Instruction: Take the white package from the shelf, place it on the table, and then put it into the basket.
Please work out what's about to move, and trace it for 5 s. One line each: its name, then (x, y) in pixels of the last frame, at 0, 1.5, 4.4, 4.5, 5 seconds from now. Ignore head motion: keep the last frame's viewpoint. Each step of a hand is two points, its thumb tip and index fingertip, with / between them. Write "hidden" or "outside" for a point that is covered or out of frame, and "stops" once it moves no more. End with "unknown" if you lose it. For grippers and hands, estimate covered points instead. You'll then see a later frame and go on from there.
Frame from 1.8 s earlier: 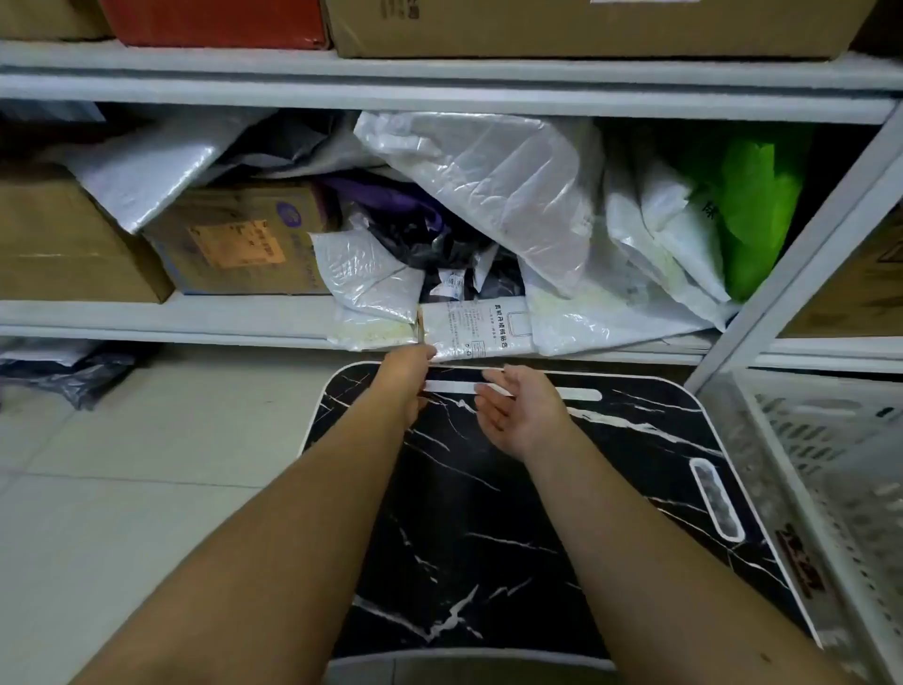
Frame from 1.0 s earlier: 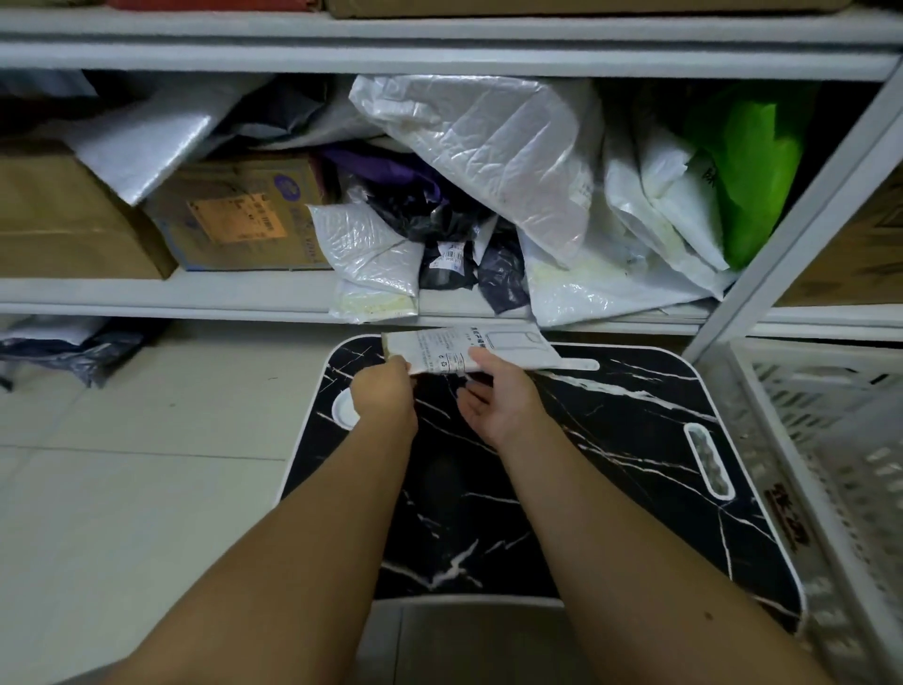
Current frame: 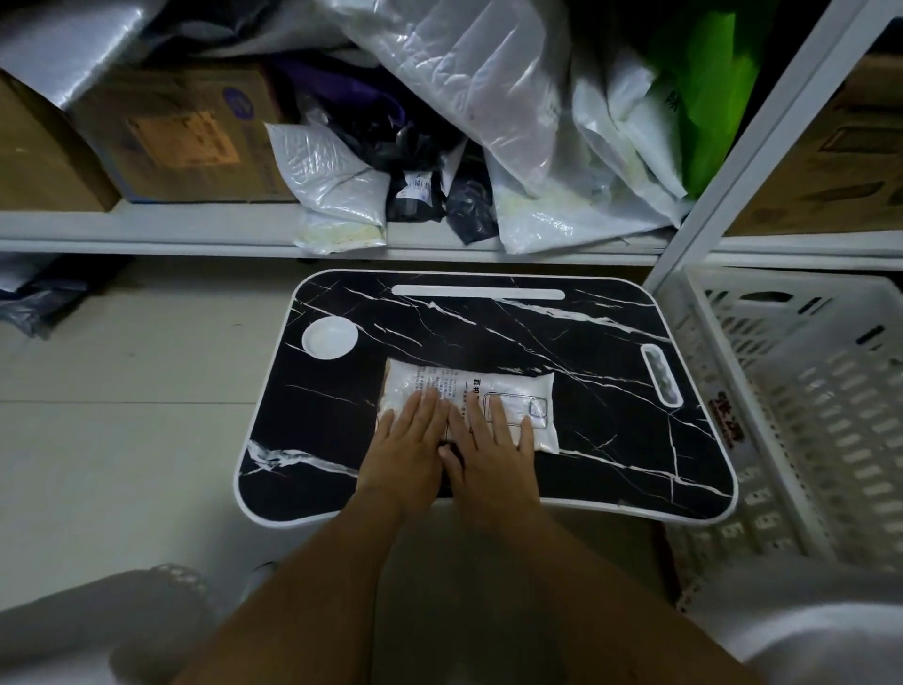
small white printed package: (468, 405) (473, 408) (814, 512) stops
left hand: (444, 446)/(443, 393) (456, 429)/(462, 378) (773, 410)/(763, 414) (778, 412)/(763, 406) (778, 416)/(766, 411)
right hand: (442, 442)/(455, 412) (475, 418)/(475, 377) (775, 482)/(765, 487) (779, 441)/(770, 446) (768, 434)/(766, 439)

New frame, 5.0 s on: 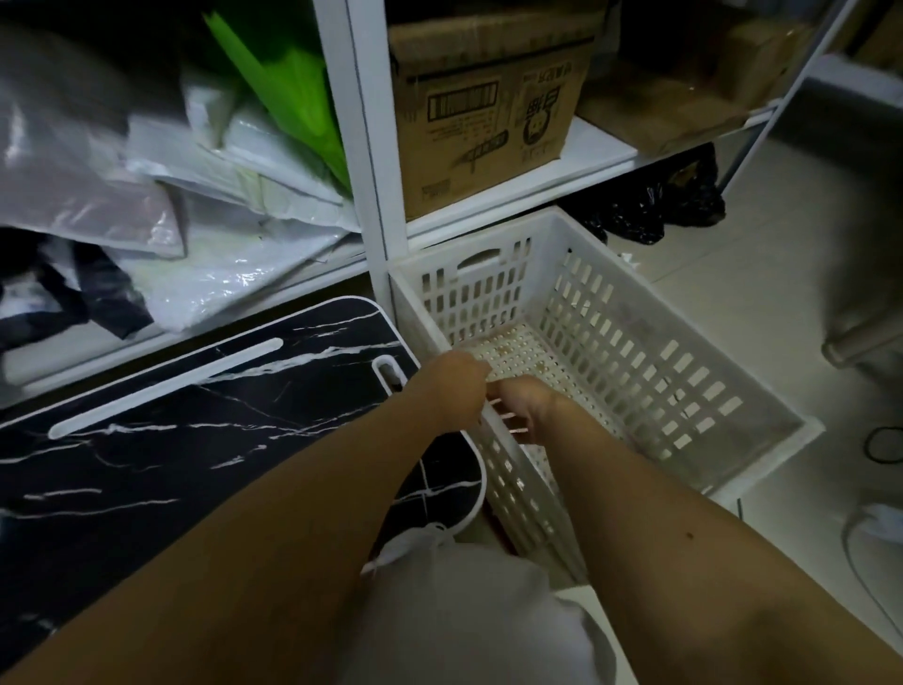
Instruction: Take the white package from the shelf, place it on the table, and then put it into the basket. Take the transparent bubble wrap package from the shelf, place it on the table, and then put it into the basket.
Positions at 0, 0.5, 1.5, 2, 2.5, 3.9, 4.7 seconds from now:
translucent bubble wrap package: (78, 162) (78, 162) (54, 158) (161, 309) (259, 446) (270, 472) (275, 473)
left hand: (481, 382)/(476, 379) (218, 355)/(223, 337) outside unknown
right hand: (488, 399)/(483, 407) (297, 320)/(302, 335) outside unknown

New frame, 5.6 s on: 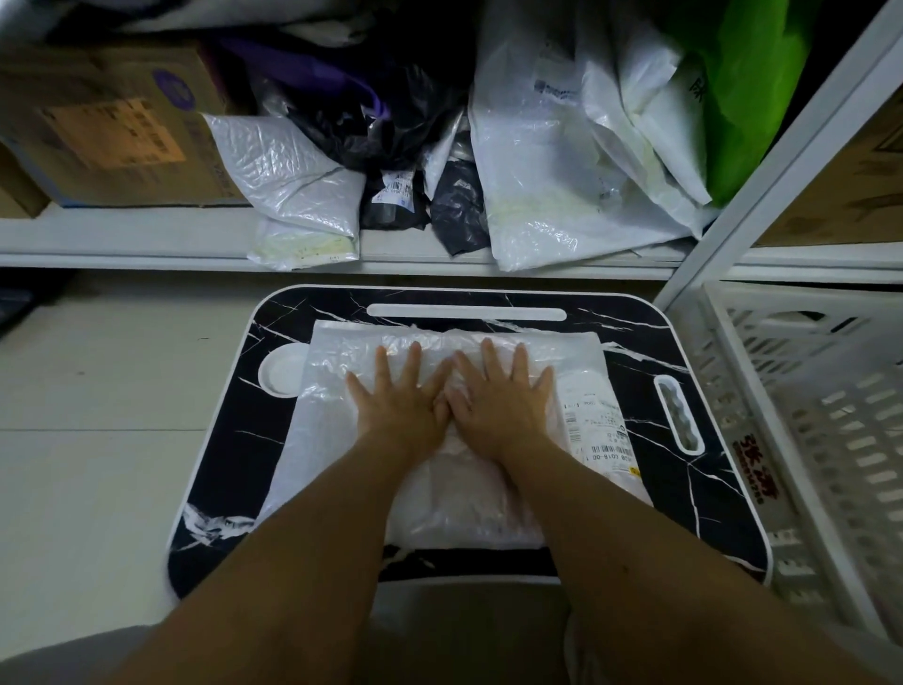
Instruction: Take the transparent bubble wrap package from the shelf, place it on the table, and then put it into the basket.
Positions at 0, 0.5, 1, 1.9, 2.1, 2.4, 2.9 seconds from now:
translucent bubble wrap package: (451, 431) (453, 434) (461, 464) (454, 451) stops
left hand: (453, 392)/(446, 349) (396, 387)/(346, 356) (462, 480)/(422, 431) (435, 411)/(388, 379) (437, 402)/(396, 367) (454, 404)/(414, 358) (405, 411)/(367, 371)
right hand: (452, 384)/(461, 346) (512, 378)/(541, 350) (476, 470)/(507, 424) (503, 411)/(535, 384) (479, 405)/(493, 364) (471, 409)/(497, 365) (525, 395)/(560, 375)

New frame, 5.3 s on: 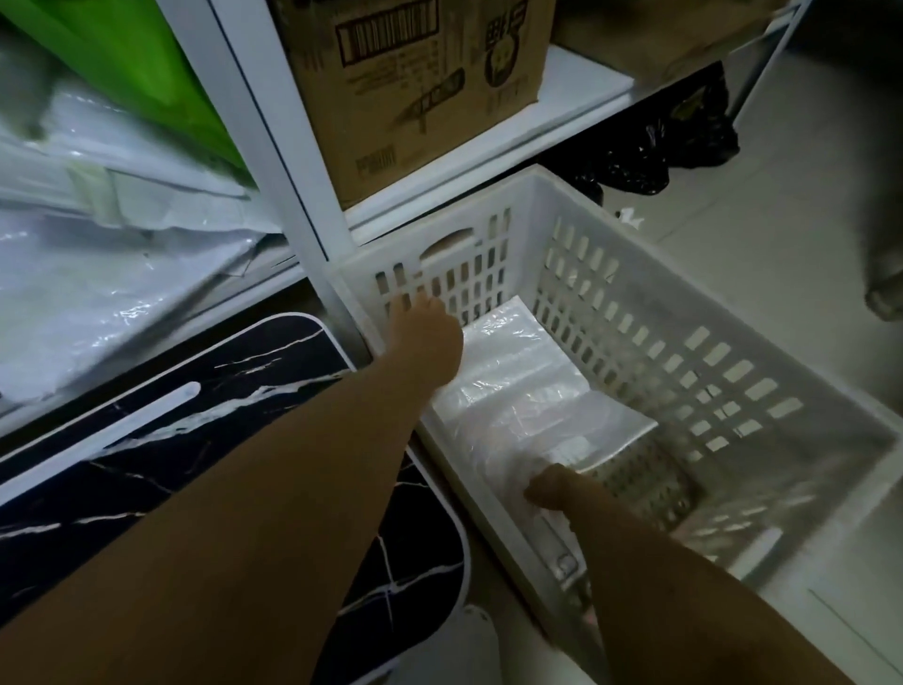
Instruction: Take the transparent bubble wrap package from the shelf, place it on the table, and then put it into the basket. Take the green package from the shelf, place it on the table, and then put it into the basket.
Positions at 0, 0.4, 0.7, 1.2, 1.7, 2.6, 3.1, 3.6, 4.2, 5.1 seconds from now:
green plastic mailer: (134, 64) (134, 64) (134, 64) (134, 64) (134, 64) (9, 47) (41, 506) (12, 641) (86, 585) (122, 633)

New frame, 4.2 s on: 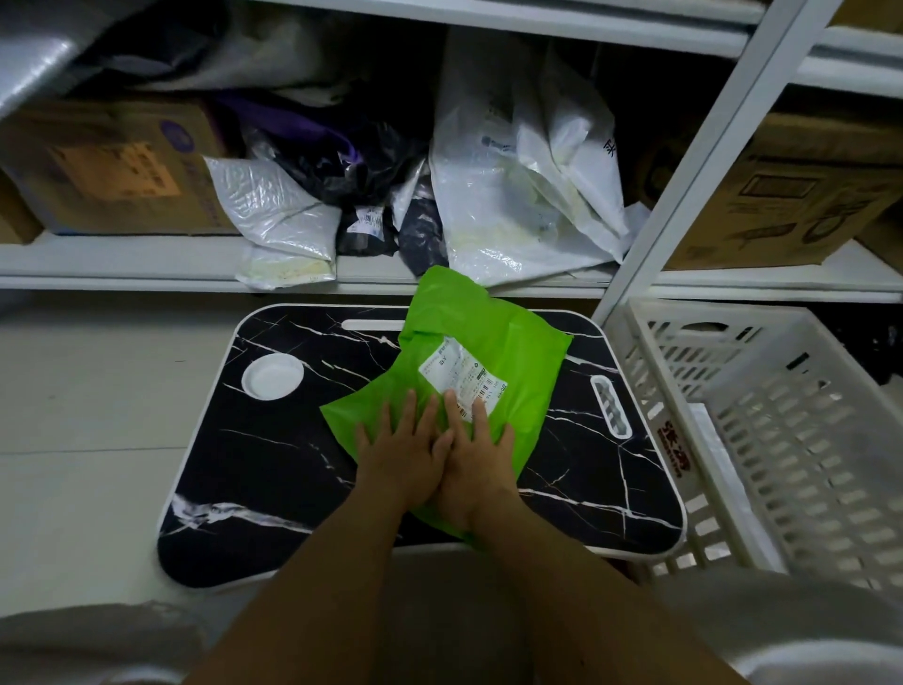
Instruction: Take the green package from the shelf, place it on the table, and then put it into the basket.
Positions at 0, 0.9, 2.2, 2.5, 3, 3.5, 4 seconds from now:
green plastic mailer: (451, 395) (451, 434) (445, 432) (450, 433) stops
left hand: (448, 427)/(430, 392) (455, 415)/(449, 380) (456, 385)/(413, 355) (430, 377)/(402, 351) (450, 441)/(419, 400) (445, 443)/(411, 421) (455, 410)/(415, 382)
right hand: (407, 477)/(425, 405) (460, 407)/(479, 372) (477, 383)/(503, 359) (502, 381)/(517, 352) (464, 445)/(490, 409) (463, 440)/(497, 417) (474, 411)/(505, 388)

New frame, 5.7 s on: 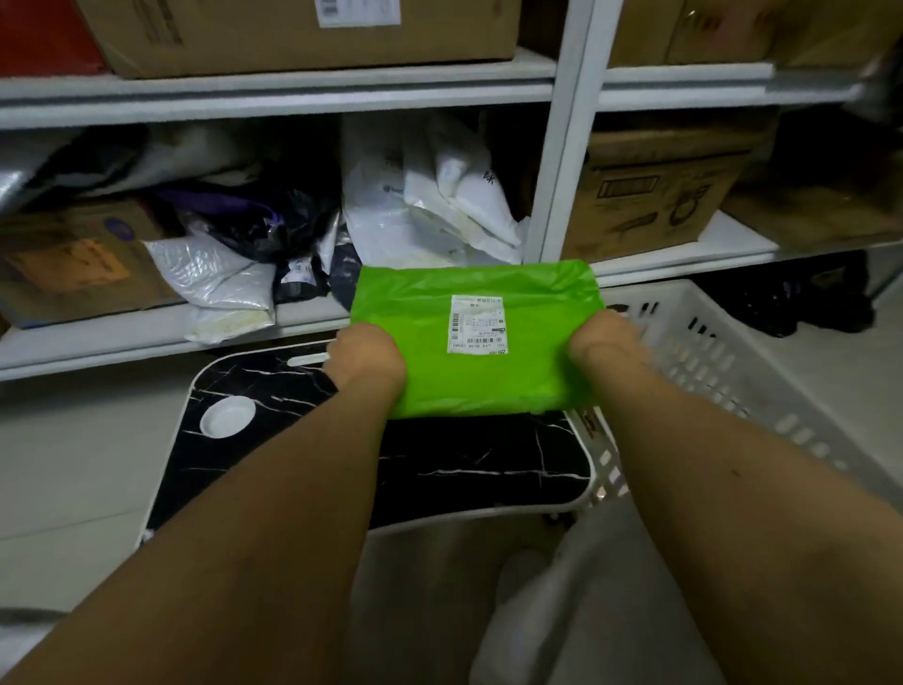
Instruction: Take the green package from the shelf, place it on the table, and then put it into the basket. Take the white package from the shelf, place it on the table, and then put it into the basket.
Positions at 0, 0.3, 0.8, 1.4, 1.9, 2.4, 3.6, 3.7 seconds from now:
green plastic mailer: (477, 339) (626, 324) (639, 367) (644, 428) (644, 424) (648, 428) hidden hidden
crumpled white mailer with black lettering: (463, 186) (463, 186) (463, 186) (463, 186) (463, 186) (463, 186) (467, 165) (466, 170)
left hand: (360, 342)/(352, 339) (534, 324)/(527, 324) (630, 379)/(619, 382) (598, 387)/(593, 364) (601, 394)/(597, 385) (627, 378)/(629, 360) (407, 284)/(411, 265) (406, 293)/(409, 272)
right hand: (589, 336)/(600, 334) (719, 336)/(744, 336) (721, 371)/(726, 371) (610, 437)/(633, 431) (582, 455)/(595, 434) (611, 415)/(615, 412) (452, 193)/(451, 172) (454, 201)/(455, 179)

